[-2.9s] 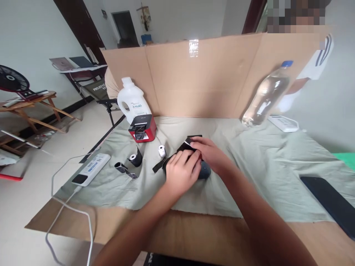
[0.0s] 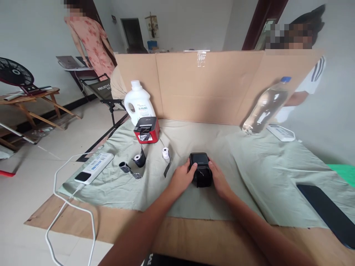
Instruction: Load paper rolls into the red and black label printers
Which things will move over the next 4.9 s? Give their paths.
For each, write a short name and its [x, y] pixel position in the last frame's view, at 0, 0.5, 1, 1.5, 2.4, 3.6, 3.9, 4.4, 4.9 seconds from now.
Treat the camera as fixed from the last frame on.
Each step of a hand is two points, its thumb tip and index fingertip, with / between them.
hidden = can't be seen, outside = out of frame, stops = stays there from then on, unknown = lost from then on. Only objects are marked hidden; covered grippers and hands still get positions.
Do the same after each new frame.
black label printer: [200, 168] [242, 140] [266, 146] stops
red label printer: [146, 131] [146, 131] [146, 131] [146, 131] [148, 130] [207, 157] [208, 158] stops
left hand: [196, 163]/[194, 160] [239, 139]/[234, 139] [265, 141]/[258, 141] [269, 141]/[257, 138] [139, 127]/[140, 129] [197, 160]/[194, 147] [199, 163]/[195, 150] [199, 164]/[195, 150] [200, 166]/[195, 152]
right hand: [208, 160]/[204, 155] [262, 129]/[247, 132] [286, 139]/[268, 138] [288, 141]/[272, 141] [165, 138]/[165, 130] [212, 174]/[216, 155] [214, 177]/[219, 156] [212, 178]/[219, 157] [212, 178]/[224, 155]

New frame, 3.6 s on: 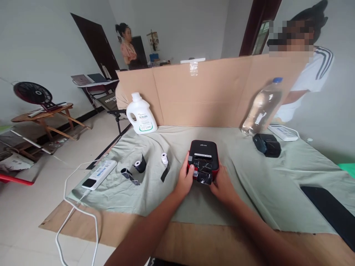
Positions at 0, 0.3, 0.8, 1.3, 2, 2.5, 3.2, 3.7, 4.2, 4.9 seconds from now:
red label printer: [203, 160] [204, 162] [205, 163] [205, 164] [204, 164] [203, 161] [201, 162] [199, 167] [197, 166] [192, 164]
black paper roll with white core: hidden hidden hidden hidden [203, 168] [203, 168] [194, 148] [159, 154] [136, 151] [174, 138]
left hand: [191, 164]/[189, 152] [194, 167]/[191, 154] [194, 168]/[191, 155] [195, 170]/[190, 156] [190, 165]/[192, 170] [190, 166]/[194, 165] [189, 166]/[194, 164] [182, 162]/[191, 163] unknown
right hand: [208, 177]/[211, 158] [210, 180]/[214, 159] [208, 182]/[214, 160] [208, 182]/[218, 158] [208, 179]/[217, 156] [214, 154]/[209, 154] [200, 149]/[195, 147] [171, 144]/[173, 147] [146, 146]/[154, 147] [180, 131]/[184, 134]

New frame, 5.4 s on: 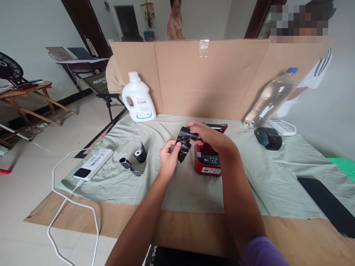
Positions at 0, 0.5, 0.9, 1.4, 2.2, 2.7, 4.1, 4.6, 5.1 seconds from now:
black paper roll with white core: [187, 135] [185, 136] [182, 138] [177, 137] [172, 136] [175, 139] [151, 150] [154, 153] [154, 153]
left hand: [180, 142]/[180, 146] [181, 144]/[182, 148] [178, 142]/[178, 146] [174, 141]/[174, 143] [172, 142]/[171, 136] [172, 140]/[175, 144] [175, 147]/[183, 159] [180, 148]/[185, 159] [181, 150]/[184, 157]

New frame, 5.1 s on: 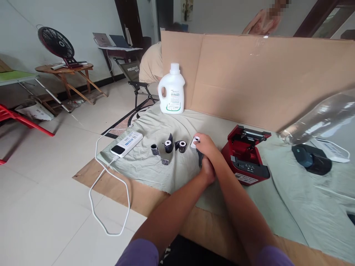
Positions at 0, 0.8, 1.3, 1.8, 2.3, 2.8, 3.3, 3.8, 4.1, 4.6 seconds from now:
white roll with black paper tail: [196, 143] [236, 137] [235, 146] [232, 152] [223, 148] [237, 144] [252, 156] [247, 162] [250, 165] hidden
left hand: [211, 150]/[214, 158] [203, 136]/[214, 144] [229, 152]/[229, 140] [230, 159]/[230, 140] [222, 155]/[220, 144] [229, 155]/[222, 142] [255, 182]/[252, 179] [259, 176]/[251, 173] [258, 176]/[250, 175] [256, 181]/[250, 181]
right hand: [195, 142]/[192, 140] [245, 138]/[236, 136] [245, 146]/[235, 138] [241, 148]/[235, 138] [228, 154]/[228, 150] [248, 147]/[242, 148] [259, 157]/[249, 155] [248, 155]/[239, 152] [269, 138]/[267, 139] [263, 156]/[261, 146]

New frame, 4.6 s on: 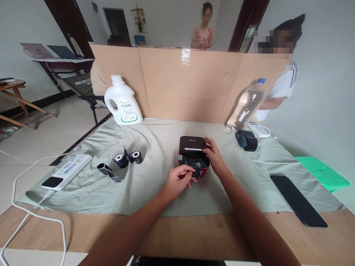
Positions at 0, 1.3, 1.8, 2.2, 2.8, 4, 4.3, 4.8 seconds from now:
black label printer: [247, 140] [247, 140] [247, 140] [247, 140] [247, 140] [195, 147] [185, 151] [188, 156]
red label printer: [194, 156] [193, 158] [151, 124] [131, 127] stops
left hand: [196, 172]/[195, 173] [181, 158]/[182, 149] [141, 123]/[144, 117] [122, 126]/[123, 121] [122, 129]/[125, 125] [205, 195]/[208, 182] [204, 194]/[209, 181] [175, 151]/[177, 153]
right hand: [204, 148]/[204, 139] [204, 167]/[205, 153] [155, 136]/[161, 118] [132, 135]/[137, 121] [173, 151]/[173, 140] [191, 152]/[208, 137] [179, 157]/[197, 143] [199, 146]/[199, 141]

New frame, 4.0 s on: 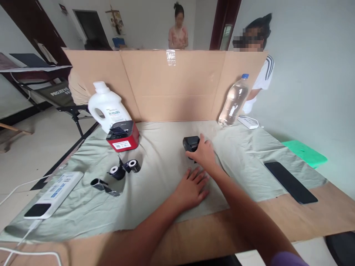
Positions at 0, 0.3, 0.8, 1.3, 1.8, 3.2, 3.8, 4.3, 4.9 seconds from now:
black label printer: [191, 146] [182, 151] [185, 155] [186, 153] [185, 154] [185, 152] stops
black paper roll with white core: hidden hidden hidden hidden hidden [185, 148] [160, 152] [132, 178] [138, 176]
left hand: [207, 191]/[208, 178] [206, 190]/[209, 177] [172, 153]/[174, 154] [177, 151]/[176, 154] [177, 151]/[176, 155] [182, 152]/[182, 149] [157, 149]/[154, 147] [133, 175]/[128, 173] [119, 168]/[113, 166]
right hand: [188, 151]/[202, 134] [177, 158]/[192, 142] [194, 144]/[194, 139] stops

